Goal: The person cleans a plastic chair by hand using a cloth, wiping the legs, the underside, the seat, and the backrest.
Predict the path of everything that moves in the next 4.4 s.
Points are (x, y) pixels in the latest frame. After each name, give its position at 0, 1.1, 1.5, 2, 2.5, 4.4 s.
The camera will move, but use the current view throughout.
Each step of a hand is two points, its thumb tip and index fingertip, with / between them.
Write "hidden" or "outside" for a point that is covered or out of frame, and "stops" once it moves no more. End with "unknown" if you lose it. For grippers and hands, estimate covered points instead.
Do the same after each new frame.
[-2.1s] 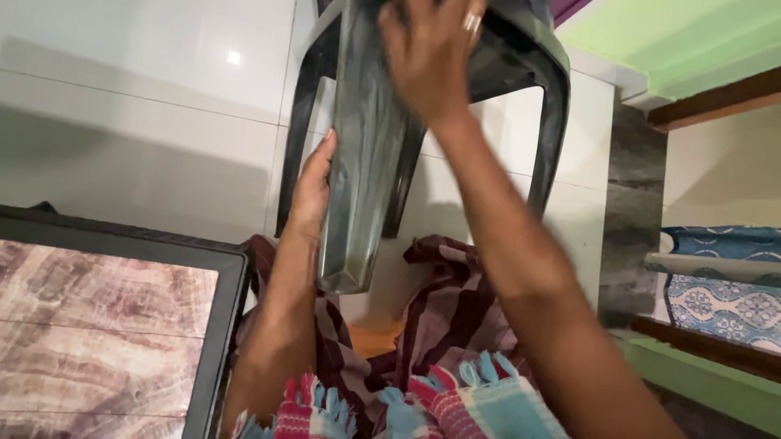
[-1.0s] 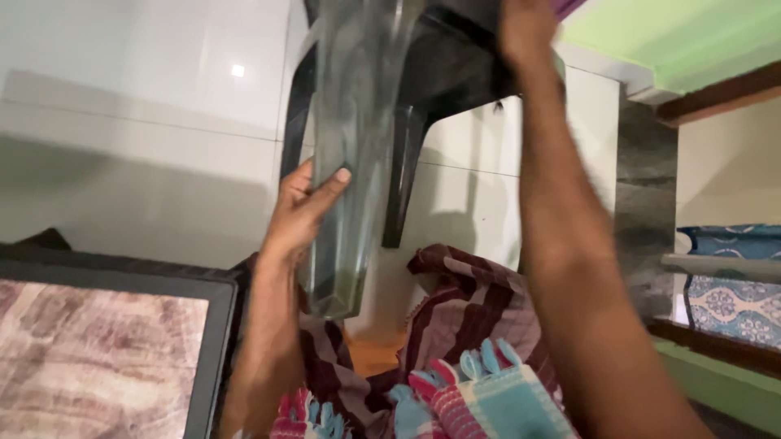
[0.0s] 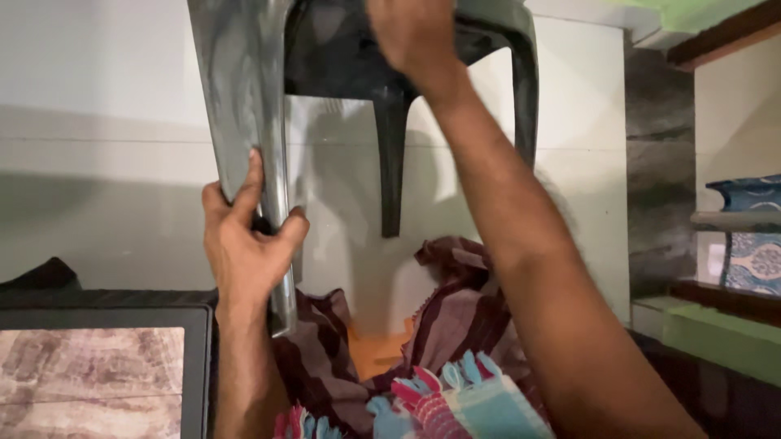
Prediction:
dark grey plastic armchair: (354, 51) (353, 58) (372, 44) (357, 40) (355, 47) (436, 69)
black cleaning cloth: hidden (437, 38) (506, 151) (462, 183) (433, 210) (567, 190)
left hand: (298, 223)/(256, 158) (271, 218)/(235, 162) (265, 191)/(232, 134) (188, 131)/(153, 100) (436, 243)/(428, 239) (549, 255)/(577, 238)
right hand: outside/(397, 10) (439, 24)/(450, 6) (527, 129)/(533, 125) (471, 178)/(478, 174) (456, 195)/(458, 194) (576, 215)/(551, 186)

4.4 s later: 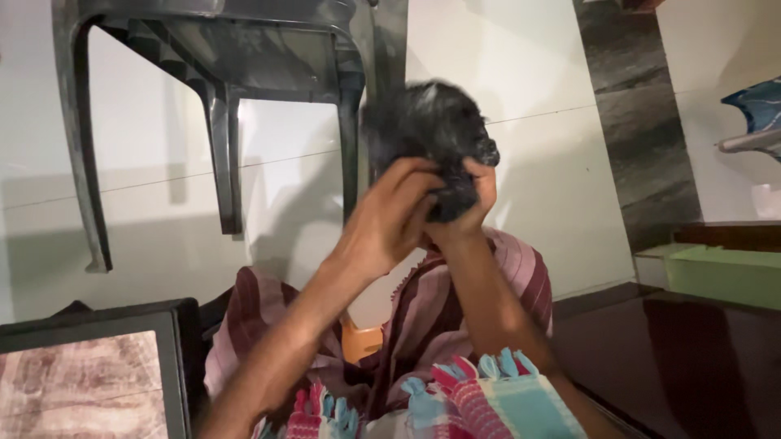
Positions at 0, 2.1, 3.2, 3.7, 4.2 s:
dark grey plastic armchair: (250, 59) (244, 80) (239, 83) (235, 83) (239, 90)
black cleaning cloth: (430, 140) hidden (374, 184) (369, 101) hidden
left hand: (418, 201)/(429, 179) (358, 196)/(390, 201) (356, 202)/(383, 193) (360, 202)/(385, 190) (351, 198)/(380, 186)

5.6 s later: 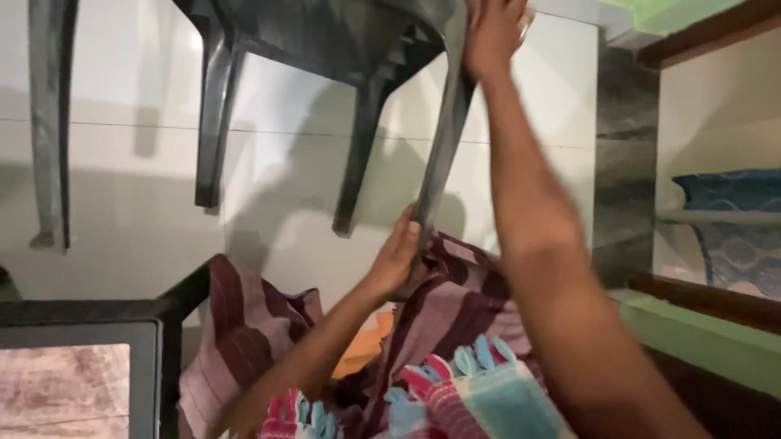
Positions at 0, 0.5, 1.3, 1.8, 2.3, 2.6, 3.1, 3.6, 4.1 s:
dark grey plastic armchair: (299, 37) (317, 20) outside (361, 57) (350, 103) (356, 112) (348, 130) stops
black cleaning cloth: hidden (463, 136) (519, 107) (515, 135) (526, 134) (355, 190) (405, 143) (444, 118) (273, 196)
left hand: (415, 223)/(417, 204) (299, 61)/(309, 60) outside (357, 169)/(369, 165) (385, 202)/(395, 197) (366, 249)/(362, 241) (289, 218)/(265, 189) (294, 214)/(256, 182) (139, 225)/(133, 198)
right hand: (473, 25)/outside (453, 124)/(473, 115) (507, 99)/(527, 56) (510, 128)/(522, 104) (540, 111)/(545, 112) (356, 213)/(362, 189) (380, 170)/(396, 145) (441, 141)/(450, 117) (291, 220)/(294, 189)

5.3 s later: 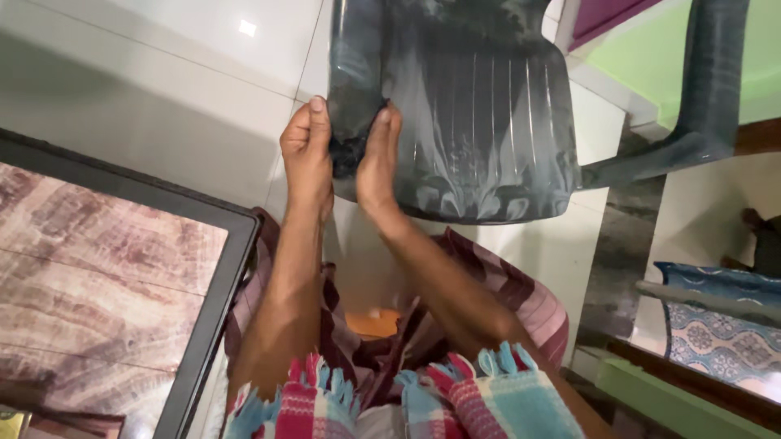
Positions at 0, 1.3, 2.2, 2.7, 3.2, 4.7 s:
black cleaning cloth: (356, 144) (336, 43) (389, 157) (380, 150) (521, 177) (549, 168)
left hand: (315, 105)/(337, 125) (226, 109)/(302, 89) (289, 96)/(340, 96) (336, 105)/(340, 110) (382, 164)/(378, 162) (432, 189)/(425, 164)
right hand: (391, 114)/(386, 92) (361, 115)/(342, 97) (400, 183)/(403, 156) (366, 180)/(389, 149) (488, 183)/(509, 174) (525, 188)/(537, 168)

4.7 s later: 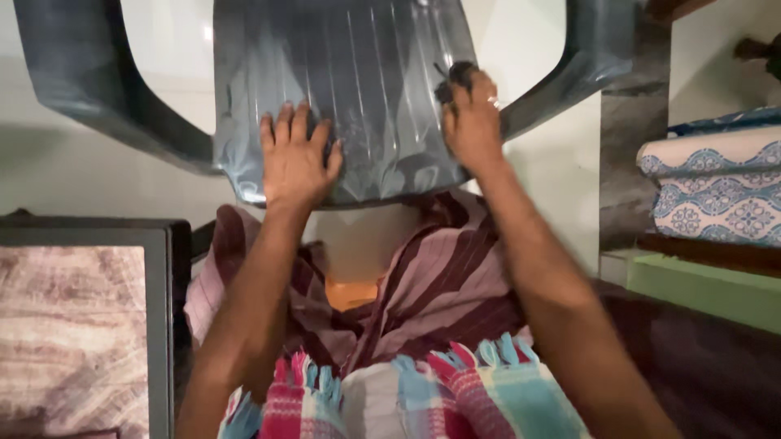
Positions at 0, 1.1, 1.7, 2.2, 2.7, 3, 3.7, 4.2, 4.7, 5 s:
black cleaning cloth: (456, 82) (458, 88) (507, 87) (498, 100) (567, 116) (490, 141) (337, 97) (250, 94) (216, 110) (211, 73)
left hand: (336, 146)/(324, 121) (338, 148)/(329, 124) (339, 150)/(329, 126) (338, 148)/(329, 125) (338, 148)/(329, 126) (341, 150)/(331, 127) (248, 187)/(230, 173) (115, 155)/(144, 129) (117, 154)/(152, 132) (114, 157)/(134, 136)
right hand: (440, 113)/(444, 86) (437, 115)/(446, 103) (501, 116)/(505, 100) (482, 121)/(487, 110) (547, 108)/(573, 110) (486, 152)/(503, 151) (336, 130)/(341, 112) (263, 125)/(249, 88) (226, 139)/(213, 111) (221, 107)/(211, 81)

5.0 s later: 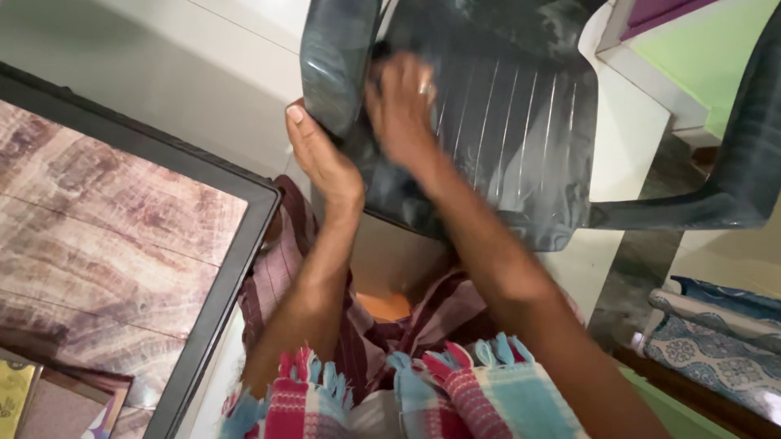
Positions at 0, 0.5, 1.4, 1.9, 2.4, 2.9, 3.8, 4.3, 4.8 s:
black cleaning cloth: (382, 61) (371, 138) (386, 67) (385, 63) outside (433, 7) (431, 17) (419, 31) (380, 122)
left hand: (295, 114)/(310, 98) (429, 192)/(424, 194) (461, 201)/(458, 182) (470, 194)/(464, 161) (459, 193)/(462, 161) (469, 197)/(462, 160) (471, 196)/(468, 159) (468, 196)/(464, 159) (471, 192)/(469, 151)
right hand: (372, 94)/(377, 68) (371, 160)/(371, 140) (377, 78)/(388, 53) (377, 88)/(388, 62) (401, 2)/outside (415, 43)/(426, 23) (415, 32)/(420, 14) (411, 55)/(416, 44) (402, 126)/(410, 112)

